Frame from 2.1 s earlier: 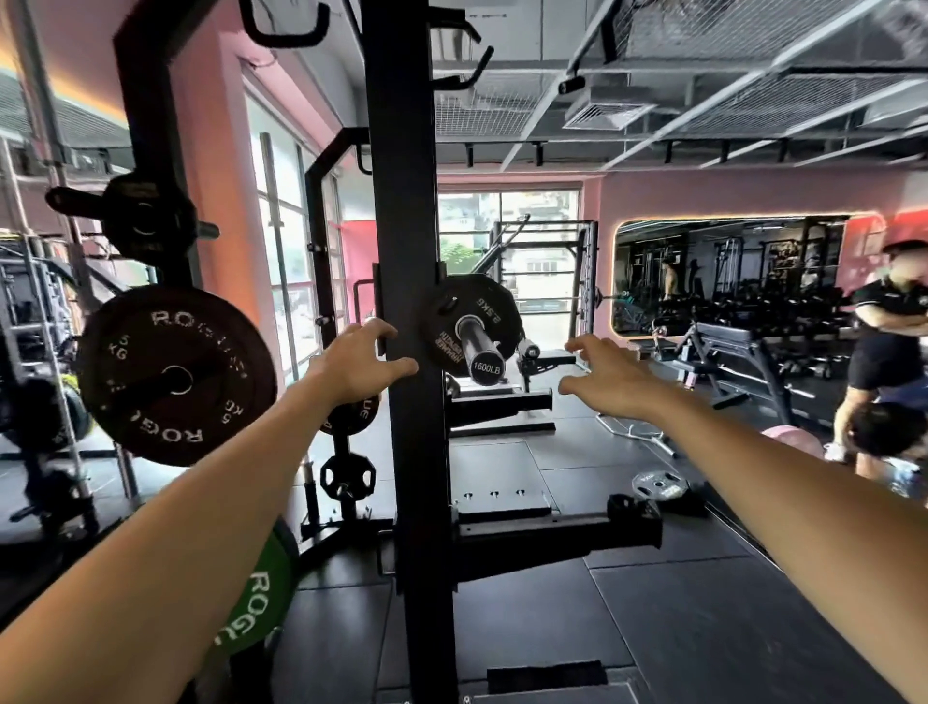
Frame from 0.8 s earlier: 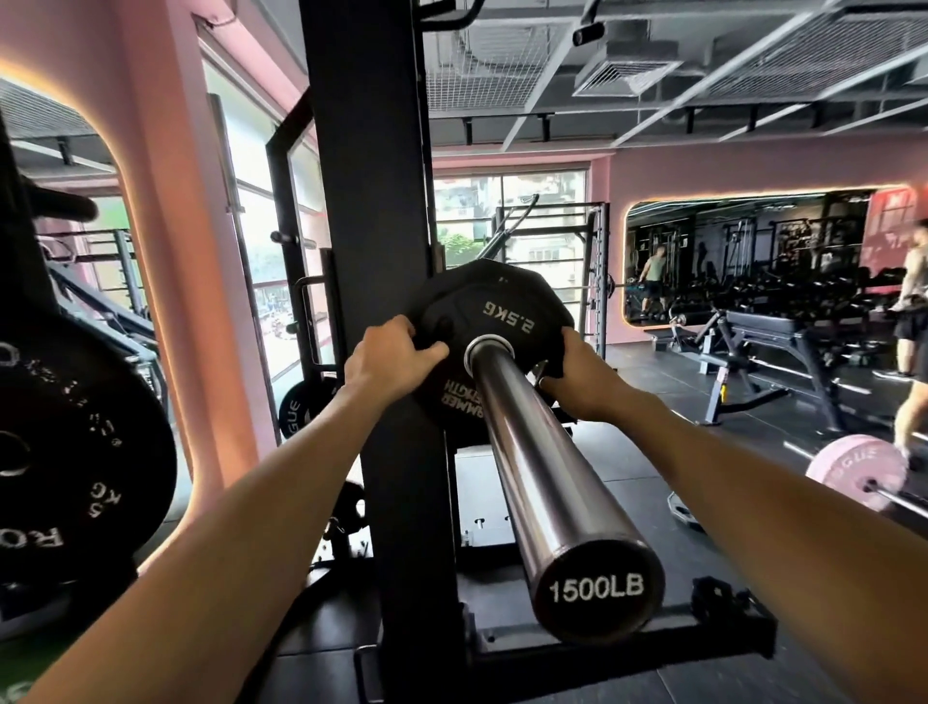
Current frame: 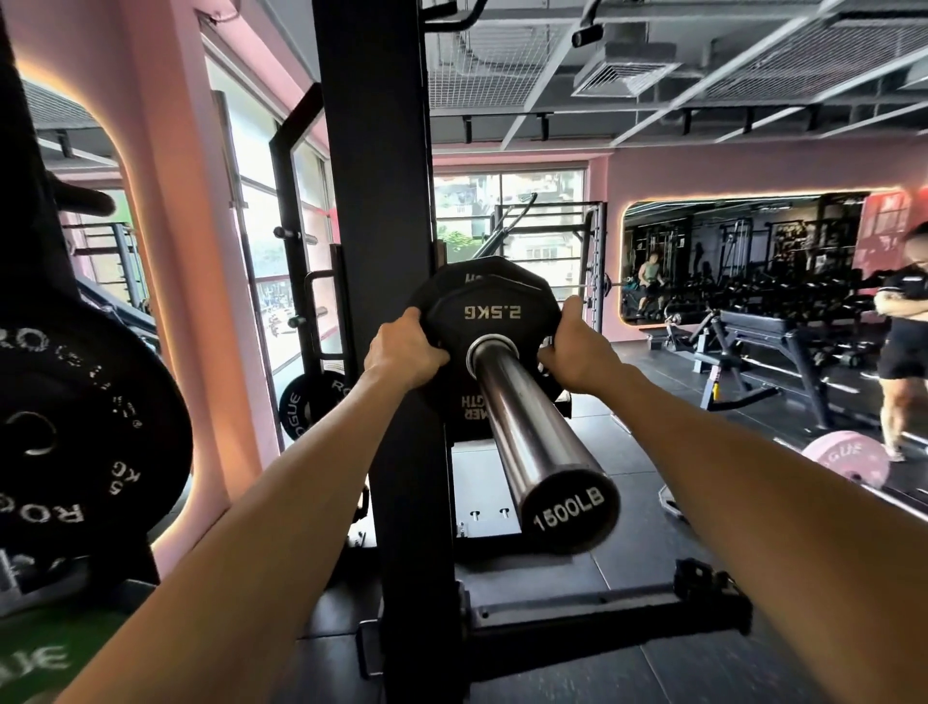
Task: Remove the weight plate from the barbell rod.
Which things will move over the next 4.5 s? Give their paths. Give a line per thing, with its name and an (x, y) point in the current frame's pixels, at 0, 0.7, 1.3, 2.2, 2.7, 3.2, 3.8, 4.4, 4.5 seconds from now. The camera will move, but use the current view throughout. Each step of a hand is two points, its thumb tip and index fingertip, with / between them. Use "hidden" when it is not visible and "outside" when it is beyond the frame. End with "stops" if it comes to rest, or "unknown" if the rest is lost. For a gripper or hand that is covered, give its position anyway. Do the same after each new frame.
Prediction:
black 2.5 kg Hammer Strength plate: (490, 356) (559, 502) hidden outside outside outside outside outside outside
left hand: (440, 359)/(424, 333) (387, 458)/(395, 411) unknown
right hand: (543, 350)/(560, 326) (709, 483)/(729, 447) unknown

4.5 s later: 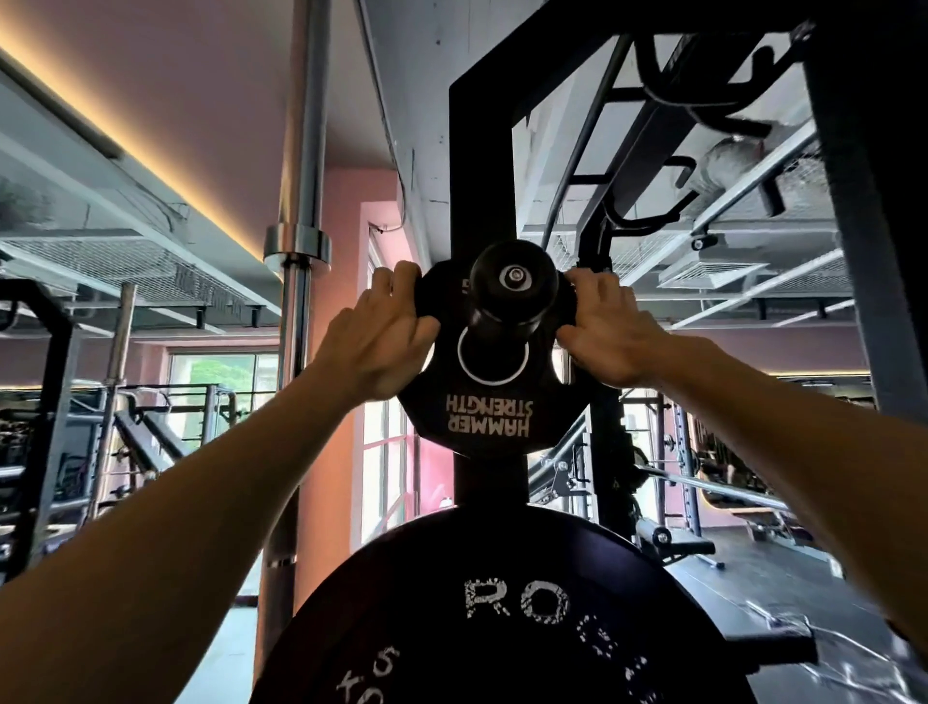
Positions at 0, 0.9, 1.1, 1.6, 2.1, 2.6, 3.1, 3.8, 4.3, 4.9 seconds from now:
left hand: (433, 311)/(420, 294) (522, 671)/(442, 518) outside/(461, 666) unknown
right hand: (558, 329)/(562, 279) outside/(695, 516) outside/(788, 614) unknown

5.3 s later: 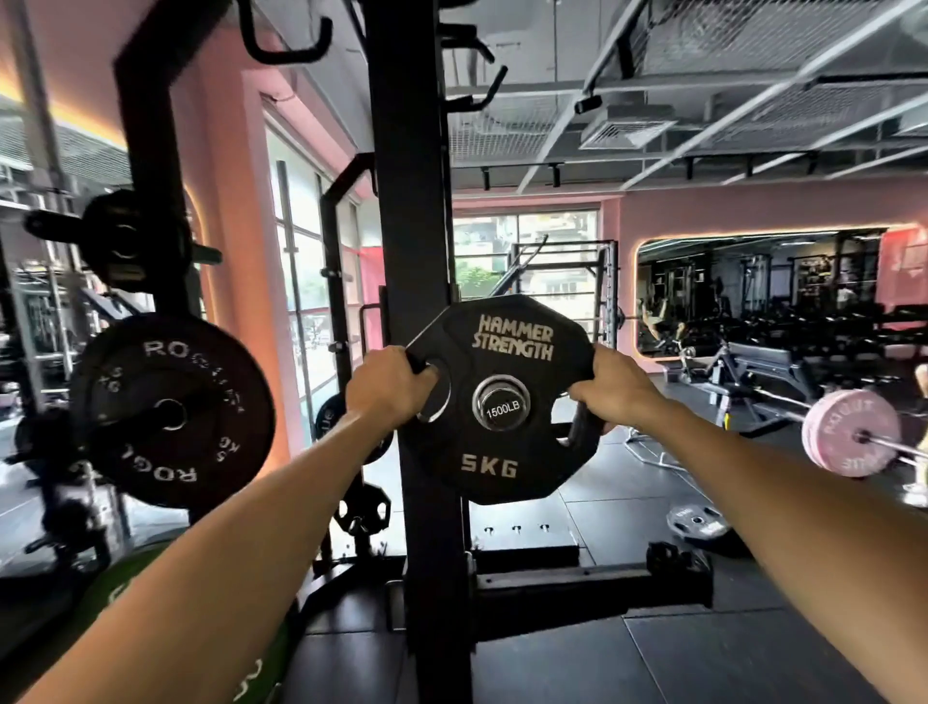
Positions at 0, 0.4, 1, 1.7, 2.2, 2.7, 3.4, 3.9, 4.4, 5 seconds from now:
black 5 kg Hammer Strength plate: (500, 402) (462, 435) (16, 487) outside (21, 433) (103, 441) (137, 434) (171, 419) (164, 415) (163, 415)
left hand: (434, 363)/(414, 385) (371, 381)/(342, 401) outside outside outside (57, 417)/(54, 409) (87, 414)/(77, 403) (125, 406)/(120, 391) (123, 406)/(116, 385) (77, 408)/(84, 390)
right hand: (578, 391)/(577, 371) (552, 421)/(553, 398) (121, 472)/(156, 440) outside/(22, 426) (76, 422)/(82, 417) (139, 432)/(150, 428) (173, 415)/(204, 387) (206, 402)/(231, 380) (189, 407)/(215, 374) (154, 412)/(180, 372)

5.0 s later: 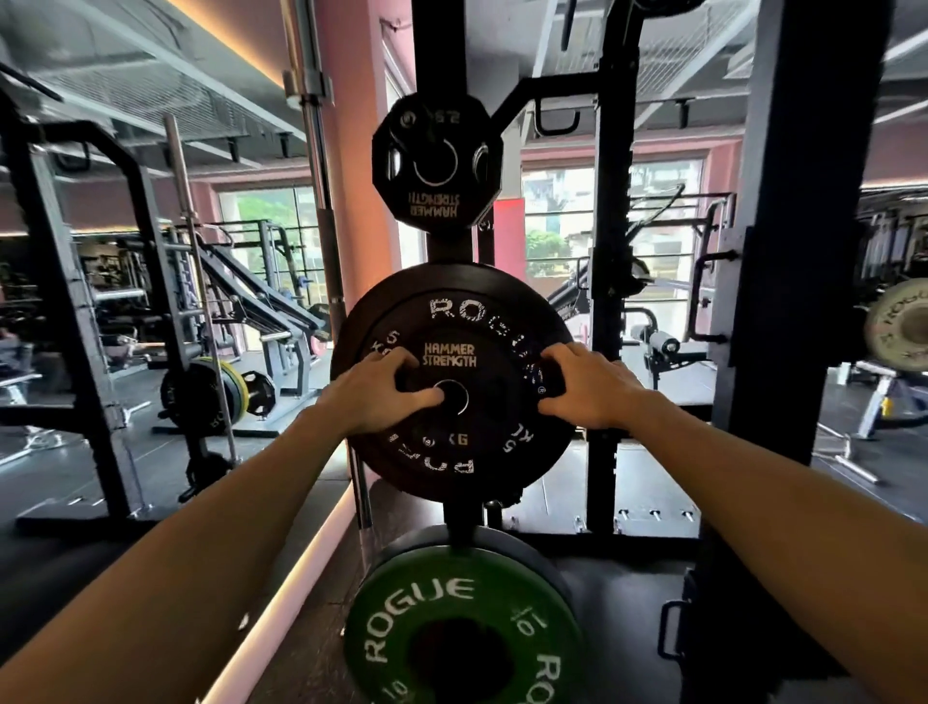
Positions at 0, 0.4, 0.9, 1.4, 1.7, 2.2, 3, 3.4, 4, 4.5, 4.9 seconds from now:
small white 0.5 kg Rogue plate: (902, 325) (902, 325) (902, 325) (902, 325) (902, 325) (902, 325) outside outside outside outside hidden
left hand: (445, 394)/(419, 367) (479, 440)/(433, 379) outside/(771, 454) outside outside outside (904, 331)/(898, 331) outside outside outside unknown
right hand: (538, 403)/(543, 346) (608, 435)/(604, 345) outside outside outside outside outside outside outside unknown

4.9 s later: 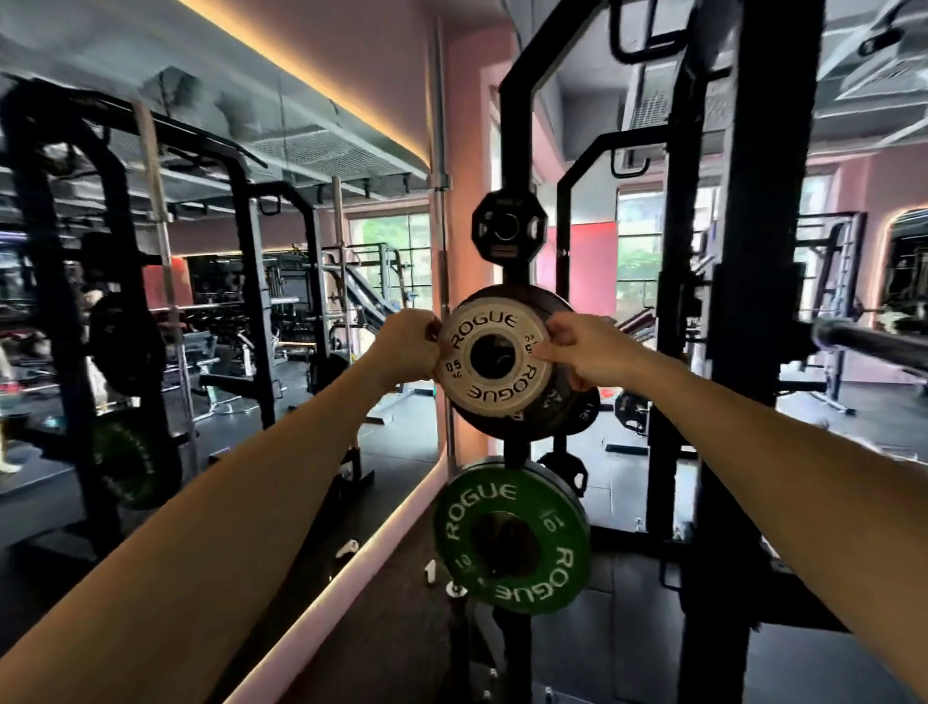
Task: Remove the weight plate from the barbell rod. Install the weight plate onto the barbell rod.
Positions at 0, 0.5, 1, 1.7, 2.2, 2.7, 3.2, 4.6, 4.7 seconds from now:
small white 0.5 kg Rogue plate: (493, 356) (439, 333) (475, 266) (489, 218) (501, 225) (507, 228) (506, 230) hidden hidden
left hand: (446, 356)/(439, 353) (398, 327)/(407, 321) (449, 257)/(451, 259) (468, 208)/(469, 207) (487, 216)/(478, 213) (493, 221)/(487, 216) (532, 294)/(525, 284) outside outside
right hand: (532, 348)/(542, 345) (471, 327)/(478, 327) (503, 263)/(512, 263) (512, 213)/(520, 212) (523, 220)/(530, 231) (527, 224)/(537, 236) (546, 289)/(562, 282) outside outside

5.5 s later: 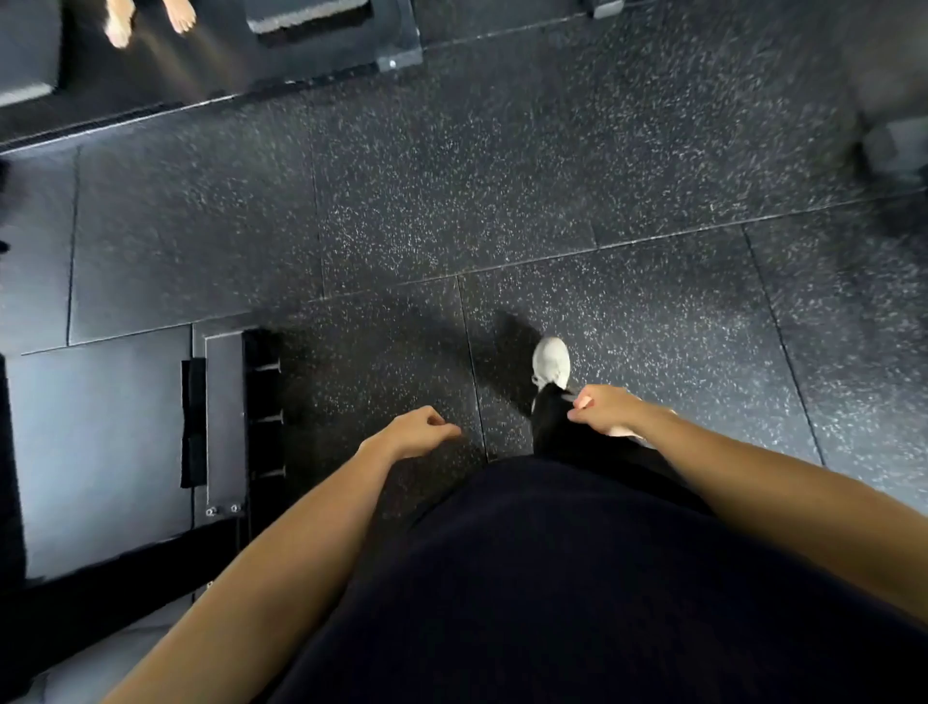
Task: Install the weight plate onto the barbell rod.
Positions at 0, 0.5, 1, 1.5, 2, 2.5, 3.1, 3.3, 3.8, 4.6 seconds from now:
left hand: (461, 424)/(445, 424) (396, 253)/(394, 272) (227, 190)/(234, 211) (99, 169)/(116, 192) outside outside outside outside outside outside
right hand: (569, 410)/(581, 410) (492, 187)/(505, 194) (296, 107)/(300, 104) (123, 98)/(136, 103) outside outside outside outside outside outside

